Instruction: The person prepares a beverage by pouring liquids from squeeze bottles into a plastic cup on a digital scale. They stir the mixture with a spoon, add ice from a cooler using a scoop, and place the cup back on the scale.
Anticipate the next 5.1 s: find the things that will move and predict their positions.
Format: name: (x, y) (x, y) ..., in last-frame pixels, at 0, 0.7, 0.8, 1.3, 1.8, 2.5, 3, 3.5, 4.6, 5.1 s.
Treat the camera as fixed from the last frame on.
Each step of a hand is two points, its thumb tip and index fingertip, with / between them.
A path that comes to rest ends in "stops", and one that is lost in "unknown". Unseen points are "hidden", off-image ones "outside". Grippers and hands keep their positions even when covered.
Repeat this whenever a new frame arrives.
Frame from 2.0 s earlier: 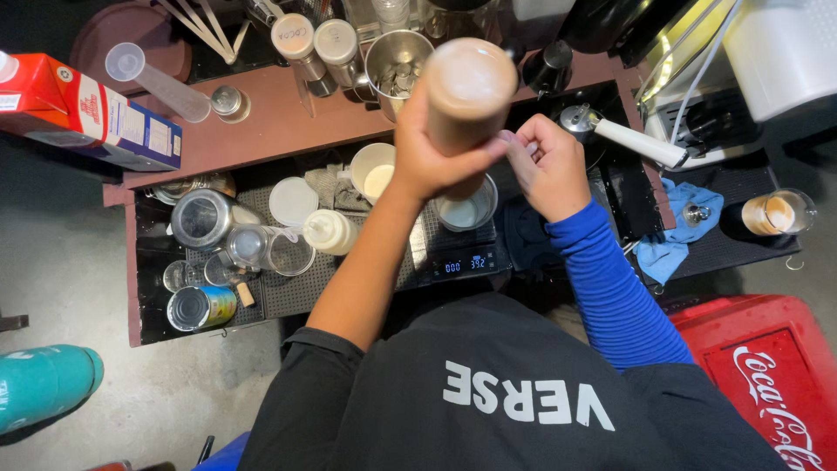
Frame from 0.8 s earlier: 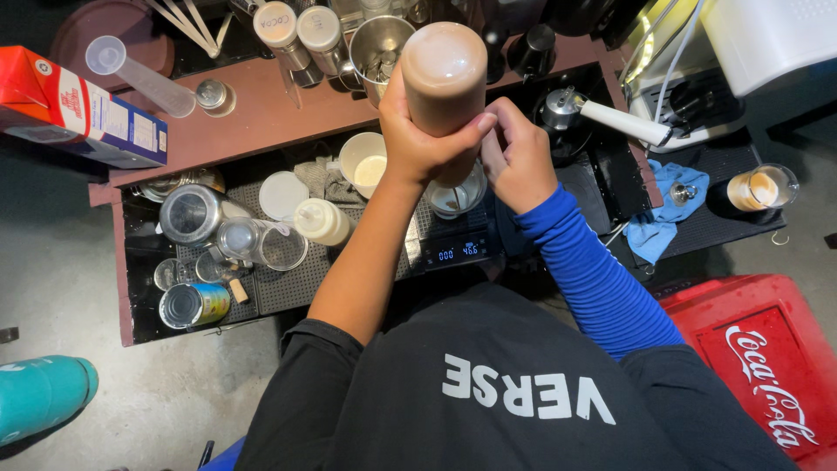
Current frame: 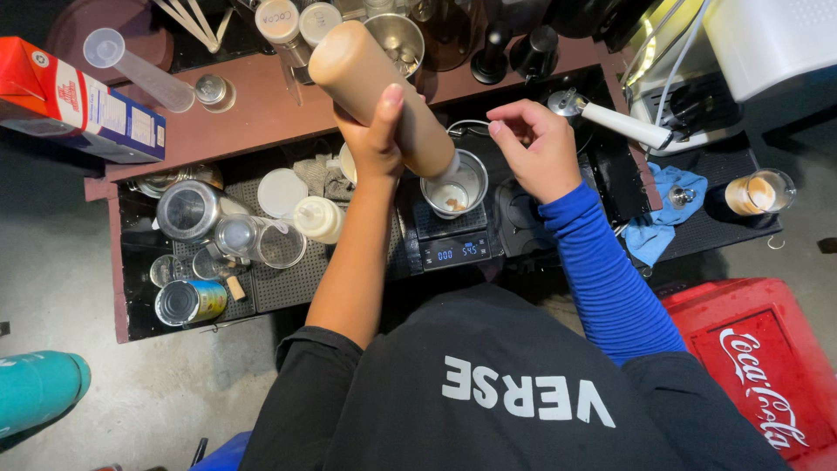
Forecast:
brown sauce squeeze bottle: (385, 102) (375, 100) (371, 100) (358, 103) (358, 105) (551, 74) (529, 124) (513, 124) stops
clear plastic cup: (454, 186) (454, 186) (454, 186) (454, 186) (454, 186) (454, 186) (454, 186) (454, 186) (355, 237) (368, 239)
clear plastic cup: (262, 239) (262, 239) (262, 239) (262, 239) (262, 239) (262, 239) (262, 239) (262, 239) (232, 239) (391, 167)
left hand: (393, 95)/(384, 74) (380, 90)/(373, 70) (365, 87)/(373, 73) (311, 75)/(351, 67) (307, 76)/(349, 66) (446, 53)/(526, 52) (390, 257)/(410, 255) (276, 265)/(274, 268) (233, 240)/(170, 192) (307, 263)/(257, 189)
right hand: (492, 127)/(493, 117) (492, 139)/(490, 127) (492, 137)/(494, 124) (486, 146)/(485, 136) (481, 161)/(478, 151) (550, 162)/(744, 127) (522, 136)/(573, 68) (493, 149)/(533, 92) (336, 275)/(352, 181) (412, 229)/(427, 112)

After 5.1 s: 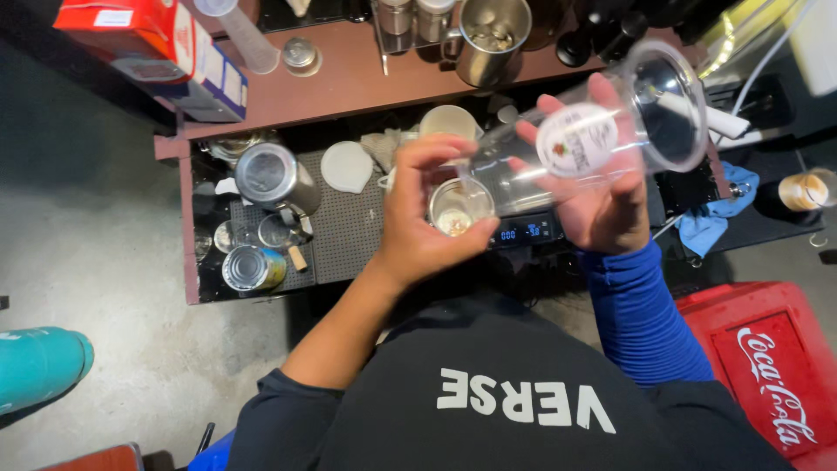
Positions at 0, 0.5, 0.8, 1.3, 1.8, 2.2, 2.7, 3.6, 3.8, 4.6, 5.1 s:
cream squeeze bottle: (391, 183) (391, 183) (391, 183) (409, 198) (413, 183) (454, 111) (466, 120) (516, 75) (538, 68) (552, 61) (542, 58)
clear plastic cup: (582, 135) (559, 170) (549, 161) stops
left hand: (497, 221)/(457, 144) (395, 210)/(345, 171) (420, 252)/(395, 225) (426, 225)/(392, 182) (421, 210)/(395, 159) (362, 135)/(421, 126) (435, 98)/(457, 87) (547, 85)/(482, 61) (574, 88)/(517, 56) (587, 83)/(531, 45) (578, 81)/(515, 49)
right hand: (625, 193)/(599, 88) (525, 205)/(588, 140) (568, 233)/(564, 223) (557, 253)/(555, 233) (405, 216)/(418, 131) (459, 148)/(501, 85) (583, 136)/(592, 127) (605, 151)/(615, 141) (606, 158)/(616, 146) (610, 158)/(616, 149) (617, 159)/(619, 147)

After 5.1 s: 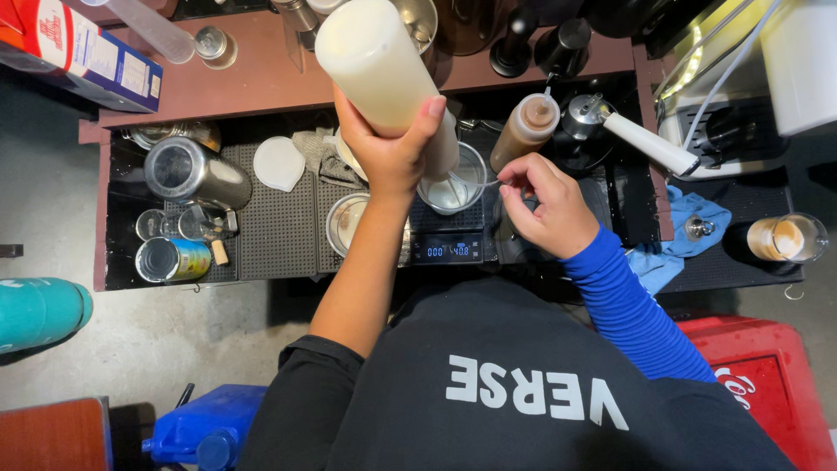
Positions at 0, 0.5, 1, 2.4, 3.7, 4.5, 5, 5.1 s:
brown sauce squeeze bottle: (527, 127) (527, 127) (527, 127) (376, 120) (439, 81) (433, 59) (417, 57) (408, 52)
cream squeeze bottle: (387, 81) (353, 122) (302, 139) (256, 201) stops
left hand: (438, 107)/(372, 66) (319, 101)/(337, 93) (243, 138)/(284, 104) (287, 95)/(337, 86) (477, 120)/(423, 40) (478, 109)/(417, 16) (465, 105)/(405, 21) (452, 95)/(396, 22)
right hand: (506, 190)/(507, 177) (481, 175)/(484, 166) (385, 179)/(373, 157) (368, 235)/(406, 173) (521, 181)/(524, 189) (531, 182)/(532, 191) stops

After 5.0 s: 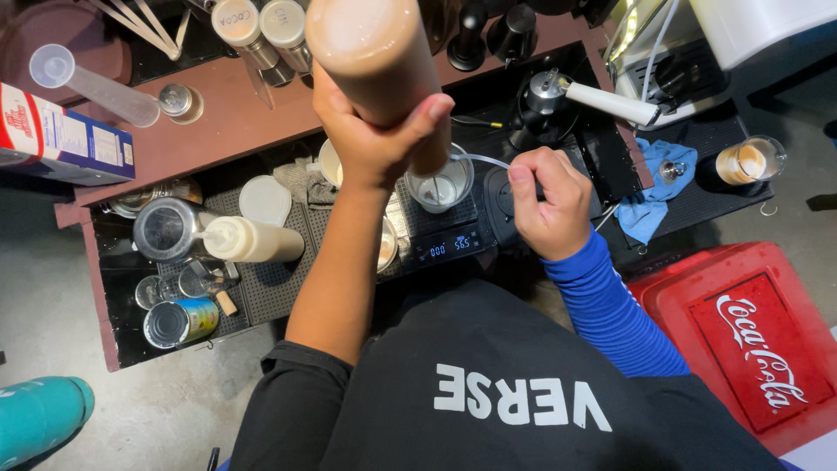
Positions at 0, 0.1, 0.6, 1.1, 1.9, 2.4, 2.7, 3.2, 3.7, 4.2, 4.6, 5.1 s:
brown sauce squeeze bottle: (386, 72) (376, 69) (343, 107) (354, 122) (521, 119) (491, 124) stops
glass espresso cup: (748, 161) (748, 161) (748, 161) (748, 161) (748, 161) (748, 161) (748, 161) (748, 161) (764, 176) (766, 176) (736, 222) (700, 209)
small metal measuring cup: hidden hidden hidden hidden hidden (681, 83) (681, 83) (681, 83) (681, 83) (681, 83) (669, 101) (746, 170)
left hand: (442, 101)/(372, 38) (429, 95)/(364, 41) (317, 84)/(308, 75) (293, 99)/(325, 85) (504, 196)/(536, 219) (462, 227)/(496, 222) (559, 242)/(581, 242) (713, 237)/(704, 230) (776, 205)/(768, 138) (794, 196)/(785, 147) (771, 248)/(760, 187) (746, 233)/(727, 169)
right hand: (516, 163)/(519, 172) (512, 165)/(515, 174) (487, 154)/(490, 147) (480, 158)/(484, 156) (508, 134)/(553, 61) (508, 146)/(559, 65) (622, 213)/(641, 195) (635, 218)/(637, 200) (745, 262)/(737, 247) (768, 105)/(757, 102) (654, 114)/(652, 121) (741, 194)/(740, 197)

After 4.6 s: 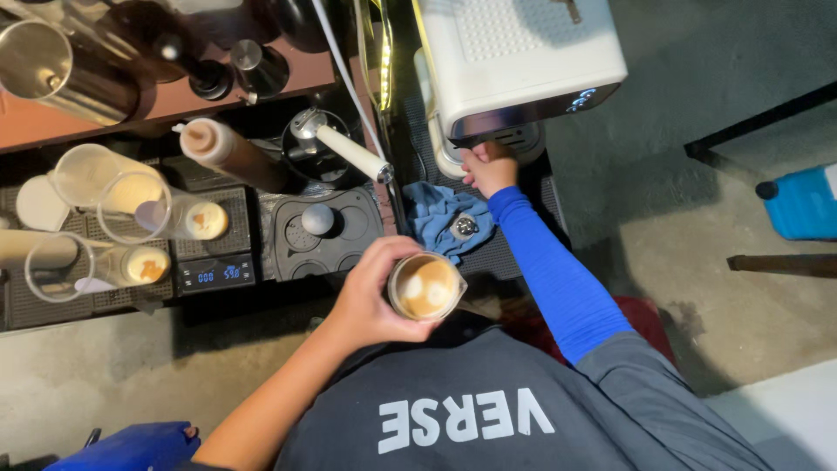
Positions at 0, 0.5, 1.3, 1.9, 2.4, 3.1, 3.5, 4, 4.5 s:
glass espresso cup: (425, 287) (349, 275) (76, 342) (48, 338) (122, 321) (11, 356) outside outside outside
small metal measuring cup: (468, 141) (537, 221) (490, 228) (490, 228) (487, 221) (179, 278) (14, 309) outside (16, 291)
left hand: (431, 321)/(417, 256) (364, 309)/(331, 241) (65, 386)/(47, 310) (57, 378)/(21, 306) (137, 356)/(104, 279) (22, 394)/outside outside outside outside
right hand: (461, 152)/(464, 158) (537, 244)/(540, 247) (345, 263)/(351, 258) (509, 243)/(540, 234) (491, 244)/(498, 242) (235, 311)/(236, 309) (91, 330)/(101, 328) (39, 321)/(54, 322) (78, 301)/(87, 303)

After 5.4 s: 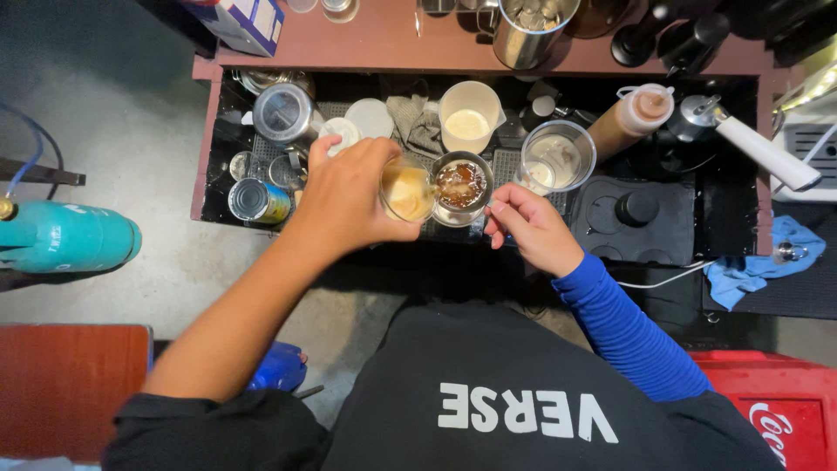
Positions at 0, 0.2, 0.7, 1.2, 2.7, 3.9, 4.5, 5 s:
glass espresso cup: (407, 191) (394, 194) (383, 197) (374, 200) (430, 198) (396, 208) (393, 200) (417, 184)
small metal measuring cup: (462, 183) (467, 173) (412, 161) (403, 143) (460, 193) (426, 163) (415, 148) (465, 175)
left hand: (414, 226)/(395, 159) (415, 222)/(382, 167) (410, 221)/(373, 172) (401, 224)/(357, 169) (426, 235)/(414, 175) (418, 235)/(387, 176) (414, 230)/(382, 169) (425, 218)/(410, 151)
right hand: (496, 208)/(491, 214) (503, 196)/(497, 203) (459, 190)/(459, 176) (455, 182)/(453, 172) (489, 213)/(484, 219) (472, 186)/(474, 180) (461, 184)/(461, 175) (498, 199)/(495, 204)

